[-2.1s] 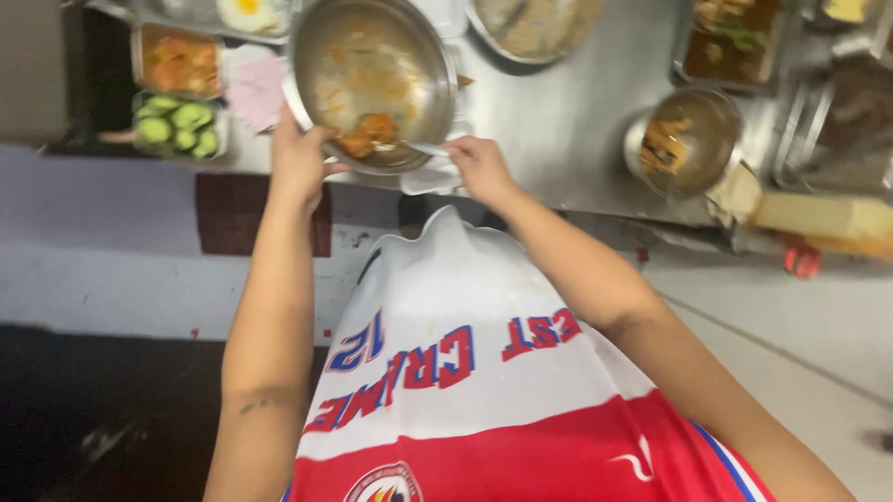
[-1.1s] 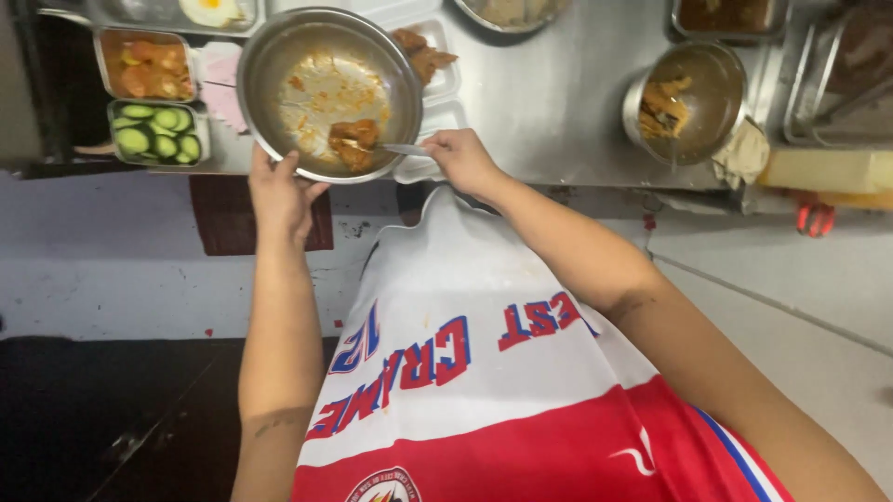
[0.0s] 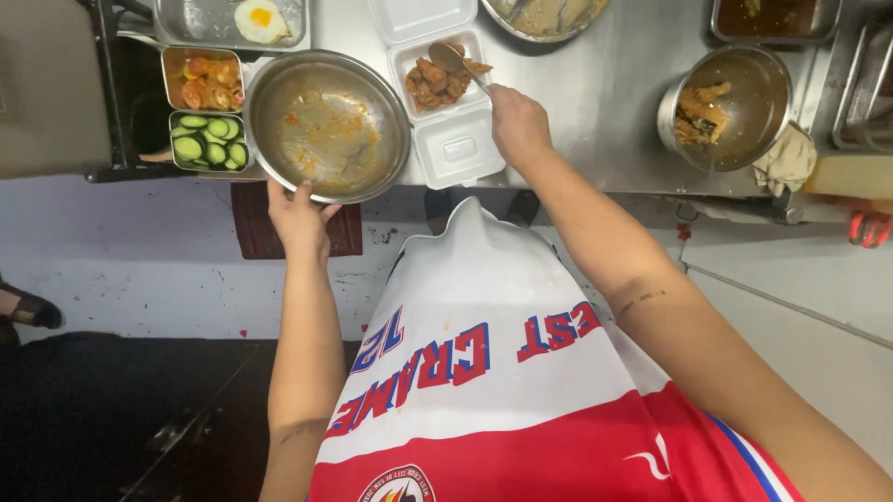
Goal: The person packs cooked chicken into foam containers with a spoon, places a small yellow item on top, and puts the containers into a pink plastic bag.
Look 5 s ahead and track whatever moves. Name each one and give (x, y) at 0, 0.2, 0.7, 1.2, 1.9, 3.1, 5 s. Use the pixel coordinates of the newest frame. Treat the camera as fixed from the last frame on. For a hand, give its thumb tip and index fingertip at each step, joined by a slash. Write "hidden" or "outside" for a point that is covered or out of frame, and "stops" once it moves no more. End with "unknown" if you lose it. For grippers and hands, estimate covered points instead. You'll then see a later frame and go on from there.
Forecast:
wide steel mixing bowl: (326, 125) (338, 117) (574, 137) (618, 130) (569, 146) hidden hidden
metal spoon: (460, 66) (468, 70) (564, 143) (627, 137) (577, 156) hidden hidden
left hand: (308, 182)/(283, 156) (319, 178)/(296, 151) (522, 167)/(512, 149) (601, 187)/(603, 229) (540, 206)/(537, 208) (424, 189)/(422, 195) (490, 175)/(488, 154)
right hand: (502, 107)/(492, 94) (506, 109)/(496, 97) (662, 222)/(671, 207) (737, 196)/(737, 193) (667, 222)/(662, 220) (591, 293)/(590, 293) unknown

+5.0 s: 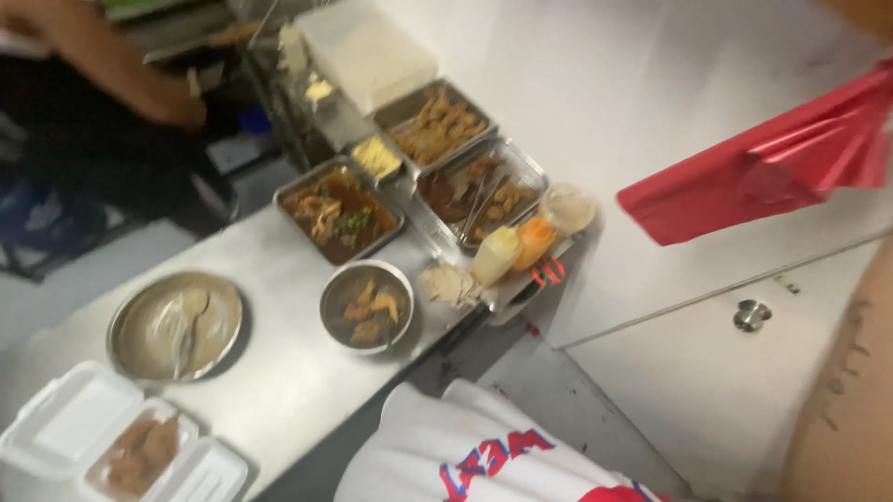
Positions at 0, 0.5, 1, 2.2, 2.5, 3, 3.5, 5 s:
deep steel mixing bowl: (368, 307) (368, 307) (368, 307) (274, 469) outside outside outside outside
metal spoon: (386, 332) (386, 332) (386, 332) (292, 466) outside outside hidden outside
golden garlic chicken pieces: (368, 311) (368, 311) (368, 311) (282, 488) outside outside outside outside
left hand: (296, 470)/(286, 452) outside outside (208, 498)/outside outside outside outside outside

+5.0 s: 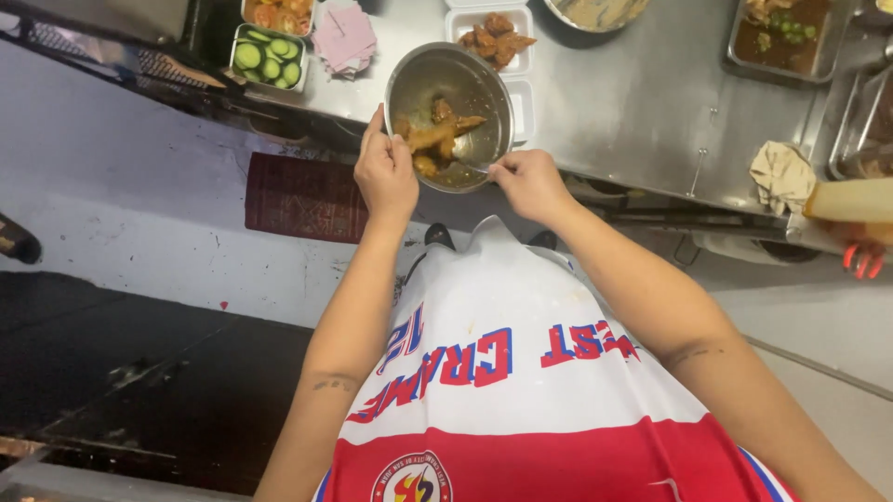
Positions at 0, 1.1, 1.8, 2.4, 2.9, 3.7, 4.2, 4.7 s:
deep steel mixing bowl: (448, 117) (714, 40) outside outside outside (520, 126) (484, 173) (388, 203)
metal spoon: (469, 166) (762, 51) outside outside (838, 32) (501, 153) (475, 172) hidden
golden garlic chicken pieces: (435, 138) (708, 64) outside outside outside (507, 155) (495, 205) (381, 219)
left hand: (397, 141)/(398, 156) (592, 65)/(593, 80) outside outside outside/(741, 6) (434, 163)/(428, 142) (397, 181)/(403, 185) (369, 221)/(344, 212)
right hand: (499, 170)/(496, 176) (769, 77)/(763, 89) (891, 25)/(888, 13) outside (833, 58)/(825, 58) (528, 179)/(531, 181) (516, 169)/(512, 174) (444, 217)/(452, 212)

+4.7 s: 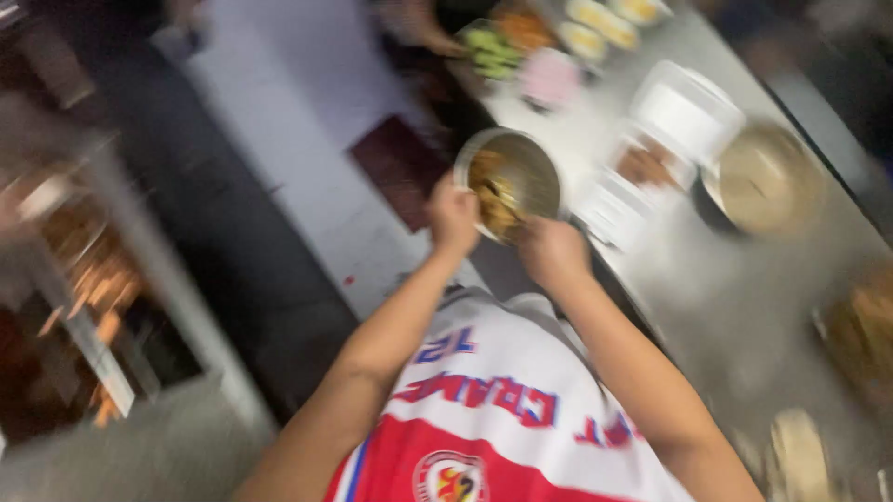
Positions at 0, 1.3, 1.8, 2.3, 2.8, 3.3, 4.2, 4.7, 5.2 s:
deep steel mixing bowl: (508, 184) (501, 214) (522, 213) (555, 219) (607, 236) (671, 241) (684, 194) (580, 165) (536, 186)
metal spoon: hidden hidden hidden (580, 259) (648, 230) (694, 265) (654, 241) (659, 222) (643, 228)
golden garlic chicken pieces: (493, 191) (492, 251) (508, 231) (554, 240) (630, 254) (705, 254) (720, 200) (689, 180) (682, 183)
left hand: (470, 196)/(460, 175) (449, 214)/(449, 219) (470, 208)/(470, 200) (503, 202)/(514, 182) (561, 208)/(567, 205) (631, 202)/(613, 215) (632, 196)/(623, 216) (539, 172)/(540, 181) (499, 190)/(494, 202)
right hand: (523, 236)/(529, 239) (562, 199)/(562, 202) (574, 225)/(579, 224) (597, 261)/(598, 271) (674, 270)/(677, 287) (711, 273)/(709, 288) (676, 259)/(665, 263) (682, 242)/(674, 246) (671, 245)/(666, 252)

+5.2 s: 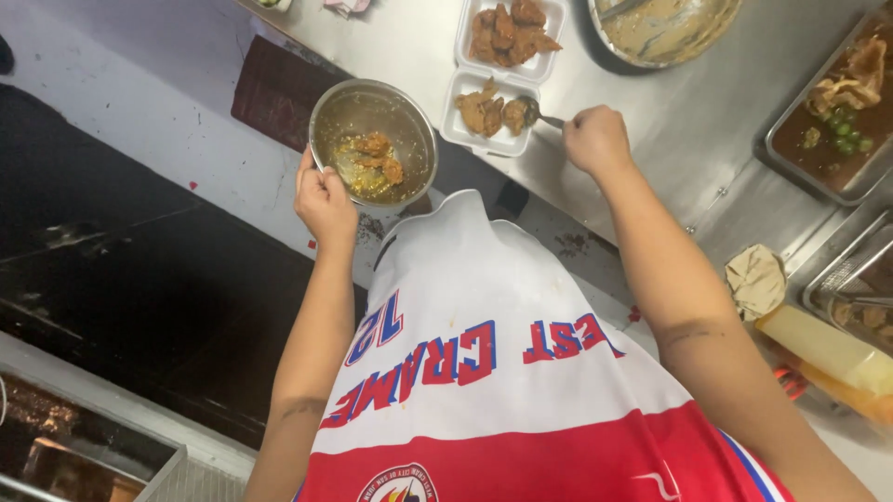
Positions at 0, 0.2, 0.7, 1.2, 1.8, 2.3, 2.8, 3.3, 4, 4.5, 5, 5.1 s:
deep steel mixing bowl: (373, 144) (391, 126) (462, 121) (434, 106) (436, 116) (403, 138) (402, 133) (406, 156) (460, 153) (472, 148) (477, 101) (478, 103)
metal spoon: (537, 116) (537, 130) (504, 98) (470, 167) (515, 145) (538, 122) (549, 121) (540, 154) (533, 138) (530, 121) (500, 126) (522, 81)
left hand: (327, 174)/(331, 189) (342, 152)/(344, 165) (406, 110)/(389, 134) (374, 99)/(372, 95) (370, 121)/(372, 142) (351, 146)/(350, 160) (354, 141)/(351, 156) (360, 161)/(358, 171) (413, 155)/(407, 167) (410, 128)/(395, 153) (392, 99)/(376, 136) (393, 98)/(376, 135)
right hand: (573, 127)/(571, 135) (574, 138)/(573, 145) (537, 107)/(550, 129) (499, 166)/(502, 184) (551, 157)/(542, 165) (572, 128)/(567, 131) (591, 132)/(589, 140) (584, 174)/(578, 181) (568, 166)/(561, 170) (550, 125)/(550, 127) (575, 122)/(558, 131) (584, 101)/(557, 97)

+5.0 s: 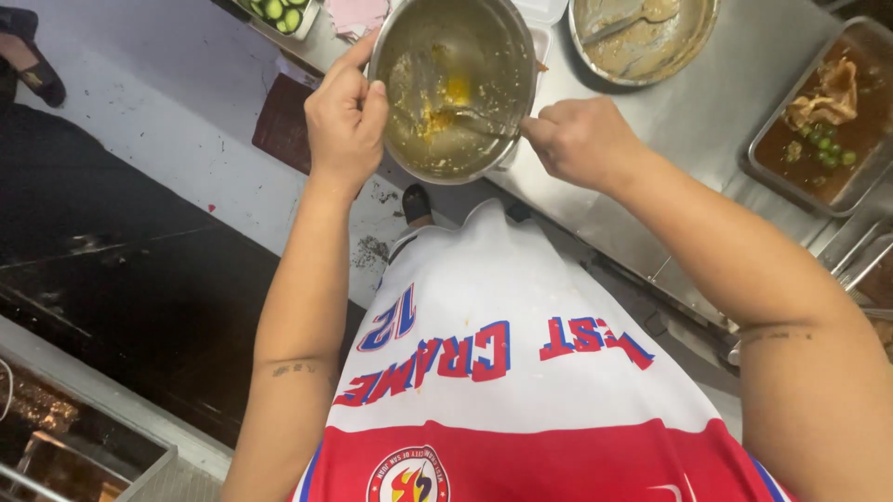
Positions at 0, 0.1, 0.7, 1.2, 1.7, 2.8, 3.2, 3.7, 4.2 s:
deep steel mixing bowl: (452, 86) (454, 89) (458, 48) (410, 60) (352, 128) (462, 90) (418, 72) (359, 113) (586, 184)
metal spoon: (481, 123) (499, 81) (486, 101) (451, 99) (484, 129) (496, 128) (468, 116) (505, 126) (587, 233)
left hand: (376, 82)/(364, 117) (378, 82)/(365, 117) (400, 50)/(384, 81) (358, 78)/(359, 109) (308, 151)/(309, 168) (418, 87)/(402, 114) (374, 86)/(372, 113) (310, 123)/(311, 136) (533, 174)/(526, 180)
right hand: (549, 118)/(534, 126) (556, 97)/(530, 94) (521, 126)/(508, 108) (491, 134)/(485, 117) (516, 159)/(509, 143) (524, 142)/(505, 126) (507, 150)/(499, 140) (536, 172)/(529, 157) (612, 273)/(639, 257)

